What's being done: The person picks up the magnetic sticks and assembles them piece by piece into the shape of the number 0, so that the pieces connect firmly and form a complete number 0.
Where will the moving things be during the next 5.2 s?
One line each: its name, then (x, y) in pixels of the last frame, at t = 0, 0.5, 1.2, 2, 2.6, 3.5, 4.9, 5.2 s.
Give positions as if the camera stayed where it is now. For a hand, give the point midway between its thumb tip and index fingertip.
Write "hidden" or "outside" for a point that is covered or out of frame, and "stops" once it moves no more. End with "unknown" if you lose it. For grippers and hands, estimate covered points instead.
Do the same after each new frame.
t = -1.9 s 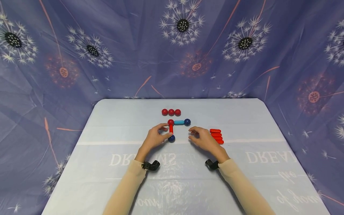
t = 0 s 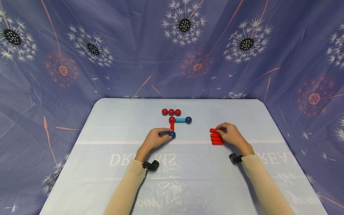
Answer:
red magnetic stick: (215, 131) (214, 130) (208, 129) (195, 132) (186, 139) (184, 142) (174, 148) (174, 148)
right hand: (218, 131) (217, 130) (210, 130) (197, 134) (187, 139) (183, 144) (177, 145) (173, 148)

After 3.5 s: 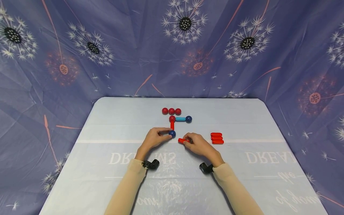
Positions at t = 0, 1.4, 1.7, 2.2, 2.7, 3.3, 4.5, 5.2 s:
red magnetic stick: (184, 141) (174, 147) (174, 147) (174, 144) stops
right hand: (184, 143) (177, 144) (174, 147) (174, 147) (175, 143) (173, 147) (173, 144) (176, 133)

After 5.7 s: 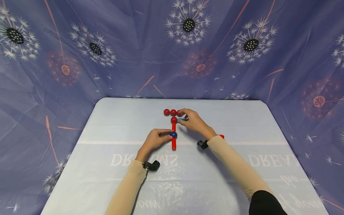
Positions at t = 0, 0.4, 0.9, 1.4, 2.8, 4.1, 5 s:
red magnetic ball: (180, 113) (180, 113) (180, 113) (180, 113) (184, 139) (175, 154) (175, 154)
left hand: (172, 135) (172, 135) (172, 135) (172, 135) (173, 136) (173, 135) (173, 152)
right hand: (178, 118) (179, 112) (180, 112) (180, 112) (184, 141) (173, 155) (189, 143)

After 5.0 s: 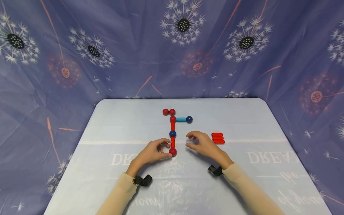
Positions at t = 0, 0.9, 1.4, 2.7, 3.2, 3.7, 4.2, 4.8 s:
red magnetic stick: (217, 134) (217, 134) (215, 134) (197, 140) (188, 147) (185, 149) stops
right hand: (187, 142) (221, 132) (220, 135) (201, 142) (192, 149) (188, 151) (187, 148) (181, 127)

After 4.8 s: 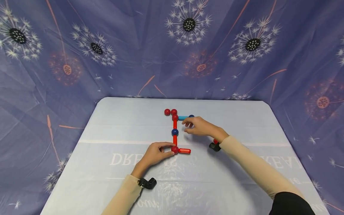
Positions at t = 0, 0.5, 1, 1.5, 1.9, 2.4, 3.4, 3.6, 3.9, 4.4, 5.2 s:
red magnetic ball: (174, 112) (174, 112) (173, 112) (173, 111) (175, 109) (182, 118) (189, 133) (189, 136) (189, 138) (191, 142) (196, 146)
right hand: (184, 128) (177, 113) (173, 109) (172, 110) (174, 108) (182, 118) (190, 134) (190, 136) (190, 138) (192, 142) (197, 148)

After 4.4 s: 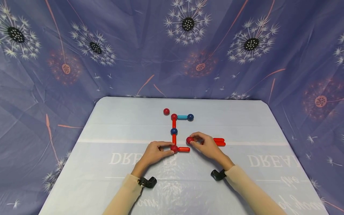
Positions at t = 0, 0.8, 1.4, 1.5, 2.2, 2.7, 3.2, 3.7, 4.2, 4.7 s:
red magnetic ball: (190, 141) (195, 146) (196, 149) stops
right hand: (191, 141) (196, 147) (197, 150) (197, 150) (195, 151) (198, 150) (211, 140) (217, 140) (216, 139) (213, 136)

